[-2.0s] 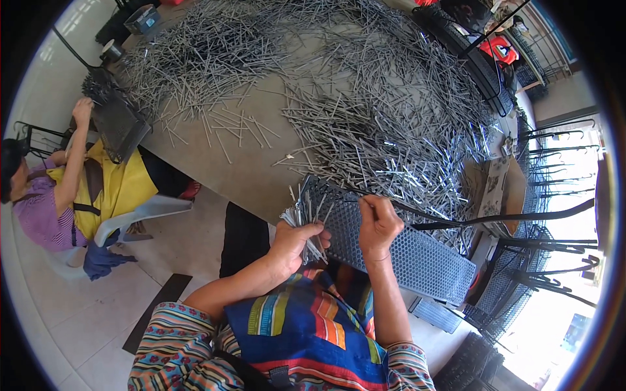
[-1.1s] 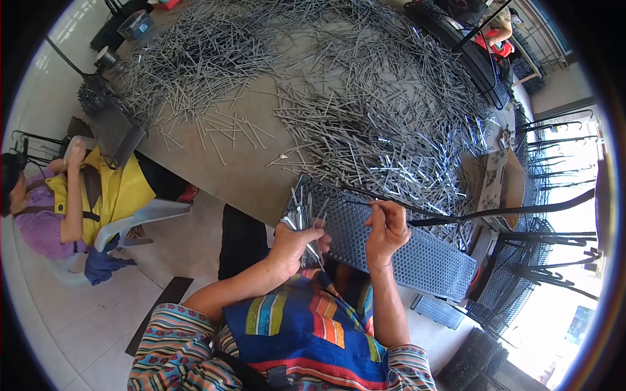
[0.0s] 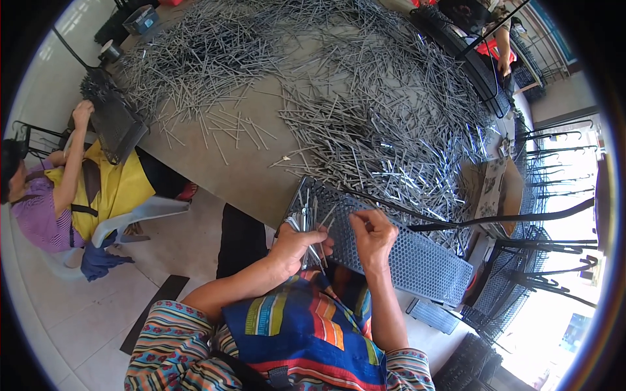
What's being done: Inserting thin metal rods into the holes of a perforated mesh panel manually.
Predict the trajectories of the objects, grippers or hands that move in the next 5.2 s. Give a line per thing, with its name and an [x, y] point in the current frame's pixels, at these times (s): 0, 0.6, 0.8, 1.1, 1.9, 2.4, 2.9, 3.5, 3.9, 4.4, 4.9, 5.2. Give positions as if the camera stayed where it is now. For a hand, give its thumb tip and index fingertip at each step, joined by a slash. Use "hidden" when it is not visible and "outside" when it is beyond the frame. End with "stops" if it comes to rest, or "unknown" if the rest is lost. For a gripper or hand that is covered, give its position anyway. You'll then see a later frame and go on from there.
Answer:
bundle of thin metal rods: [308, 228] [309, 229] [309, 228] [309, 227] [308, 228] [254, 218] [260, 229] [294, 240] [334, 269] [317, 275] [322, 256] [321, 249]
black perforated mesh panel with hooked arm: [387, 245] [387, 245] [387, 245] [387, 245] [387, 245] [389, 242] [382, 242] [381, 249] [372, 244] stops
thin metal rod: hidden hidden hidden hidden hidden hidden hidden hidden [354, 270] [377, 250] [361, 217] [356, 215]
left hand: [324, 234]/[323, 229] [326, 234]/[327, 234] [326, 234]/[326, 234] [327, 233]/[328, 233] [326, 235]/[327, 234] [274, 212]/[274, 207] [275, 226]/[272, 224] [309, 244]/[312, 245] [348, 276]/[350, 276] [328, 293]/[333, 288] [331, 272]/[334, 269] [328, 265]/[332, 256]
right hand: [353, 218]/[358, 212] [390, 215]/[392, 216] [383, 216]/[387, 218] [384, 209]/[385, 211] [373, 218]/[376, 214] [415, 279]/[429, 271] [413, 277]/[422, 271] [417, 276]/[424, 272] [364, 260]/[364, 254] [389, 248]/[393, 246] [380, 222]/[383, 221] [372, 218]/[373, 214]

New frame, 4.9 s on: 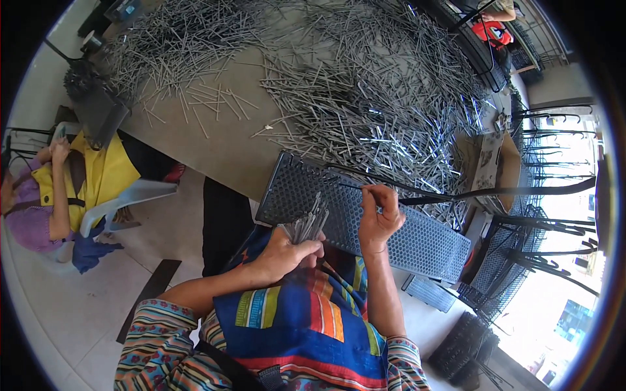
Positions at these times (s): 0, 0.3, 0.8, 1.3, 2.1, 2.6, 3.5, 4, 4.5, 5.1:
bundle of thin metal rods: [308, 228] [307, 221] [308, 217] [308, 218] [306, 217] [312, 216] stops
thin metal rod: hidden hidden [338, 223] [357, 185] [344, 184] hidden hidden hidden hidden hidden
thin metal rod: hidden hidden hidden hidden hidden [336, 229] [359, 189] [352, 186] hidden hidden
thin metal rod: hidden hidden hidden hidden hidden hidden hidden hidden [341, 216] [351, 182]
left hand: [319, 245]/[322, 242] [315, 238]/[320, 228] [324, 230]/[324, 224] [323, 228]/[323, 225] [323, 226]/[321, 221] [330, 229]/[332, 226] [326, 230]/[325, 226] [327, 229]/[327, 226] [329, 236]/[329, 232] [328, 235]/[326, 231]
right hand: [370, 191]/[373, 189] [361, 186]/[362, 182] [357, 204]/[360, 202] [375, 187]/[378, 184] [358, 195]/[358, 185] [344, 216]/[345, 208] [372, 190]/[375, 188] [364, 187]/[366, 184] [357, 205]/[359, 199] [364, 192]/[367, 185]

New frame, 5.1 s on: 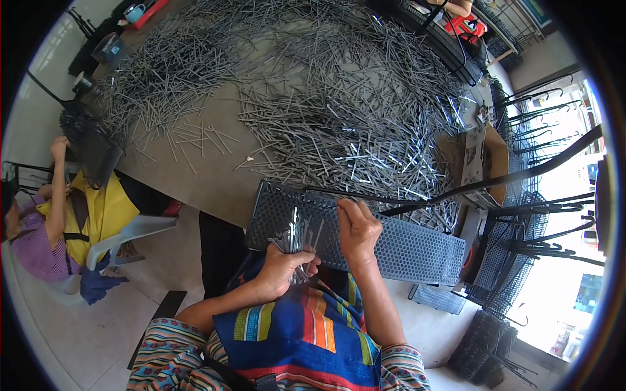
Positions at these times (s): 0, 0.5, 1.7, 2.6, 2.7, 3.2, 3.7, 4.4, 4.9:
right hand: [343, 210]/[344, 204] [337, 211]/[337, 207] [363, 216]/[365, 215] [367, 219]/[367, 219] [369, 218]/[370, 219] [350, 212]/[351, 209] [352, 211]/[352, 209] [350, 214]/[351, 210] [347, 213]/[347, 212]

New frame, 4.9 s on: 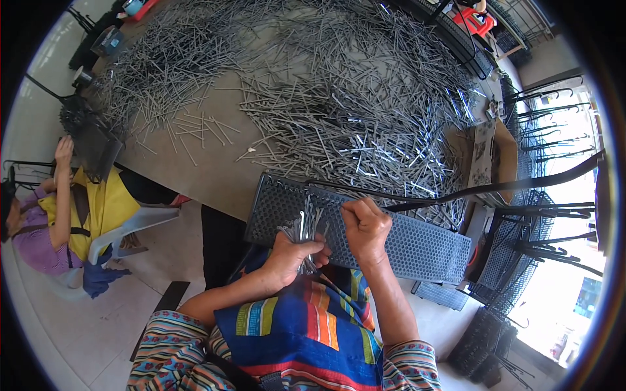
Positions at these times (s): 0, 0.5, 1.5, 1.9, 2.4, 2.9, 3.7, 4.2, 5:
bundle of thin metal rods: [305, 233] [307, 235] [304, 236] [309, 236] [309, 237] [311, 237] [304, 232] [314, 239] [319, 243]
thin metal rod: hidden hidden hidden [343, 234] [358, 208] hidden hidden hidden hidden
thin metal rod: hidden hidden hidden hidden hidden [332, 238] [378, 221] [356, 210] hidden
left hand: [322, 245]/[320, 240] [327, 245]/[329, 242] [321, 244]/[325, 243] [325, 248]/[327, 247] [322, 249]/[324, 245] [326, 250]/[327, 247] [320, 245]/[322, 237] [328, 253]/[329, 247] [335, 256]/[337, 249]
right hand: [350, 207]/[350, 206] [340, 232]/[341, 230] [350, 217]/[353, 211] [358, 223]/[359, 221] [377, 208]/[377, 208] [343, 233]/[344, 226] [395, 221]/[398, 224] [371, 211]/[373, 209] [359, 229]/[358, 231]

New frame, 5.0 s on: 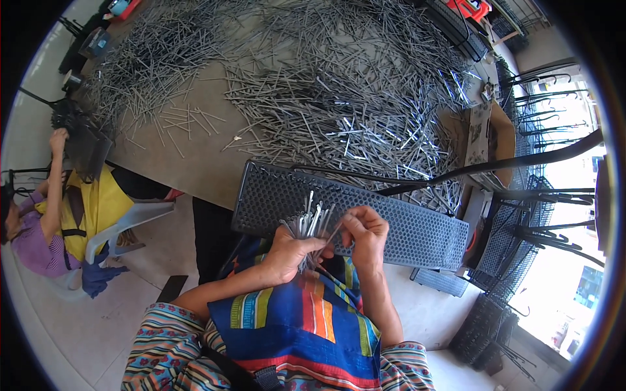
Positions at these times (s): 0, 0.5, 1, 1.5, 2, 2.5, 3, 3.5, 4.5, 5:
thin metal rod: [334, 233] [357, 196] [355, 195] [350, 196] hidden hidden hidden hidden hidden hidden
thin metal rod: hidden hidden hidden hidden [357, 223] [366, 199] [364, 200] [359, 196] hidden hidden
thin metal rod: hidden hidden hidden hidden hidden hidden hidden hidden [334, 250] [371, 219]
right hand: [349, 215]/[349, 217] [378, 201]/[379, 199] [366, 206]/[373, 201] [362, 200]/[364, 197] [378, 210]/[377, 210] [386, 204]/[388, 204] [382, 206]/[384, 204] [373, 201]/[375, 198] [343, 233]/[347, 227] [394, 218]/[398, 220]

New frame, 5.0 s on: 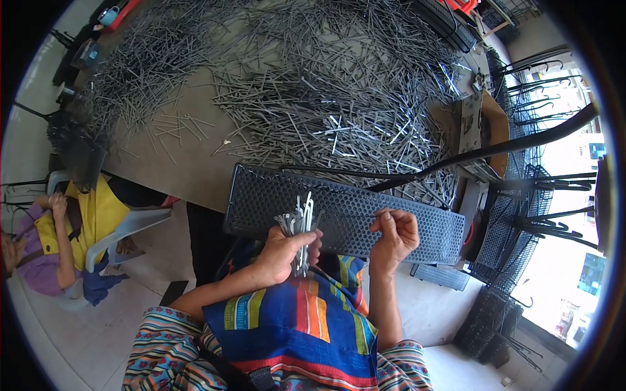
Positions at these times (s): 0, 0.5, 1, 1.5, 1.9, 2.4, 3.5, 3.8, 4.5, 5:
bundle of thin metal rods: [298, 230] [302, 232] [300, 232] [300, 232] [309, 237] [304, 233] [289, 212] [268, 219] [254, 240] [229, 229]
thin metal rod: [362, 216] [362, 197] [350, 194] [356, 195] hidden hidden hidden hidden hidden hidden
thin metal rod: hidden hidden hidden hidden [328, 248] [369, 197] hidden hidden hidden hidden
thin metal rod: hidden hidden hidden hidden hidden hidden hidden hidden [269, 227] [281, 201]
left hand: [313, 236]/[319, 235] [315, 242]/[320, 236] [316, 241]/[318, 237] [316, 242]/[317, 237] [322, 243]/[325, 241] [315, 240]/[319, 239] [307, 220]/[310, 209] [279, 217]/[286, 214] [266, 242]/[273, 239] [242, 230]/[248, 227]
right hand: [385, 214]/[389, 216] [382, 200]/[385, 201] [365, 196]/[368, 195] [366, 199]/[369, 194] [337, 232]/[340, 228] [387, 201]/[390, 202] [342, 217]/[317, 204] [295, 218]/[286, 207] [276, 237]/[276, 236] [295, 194]/[298, 194]

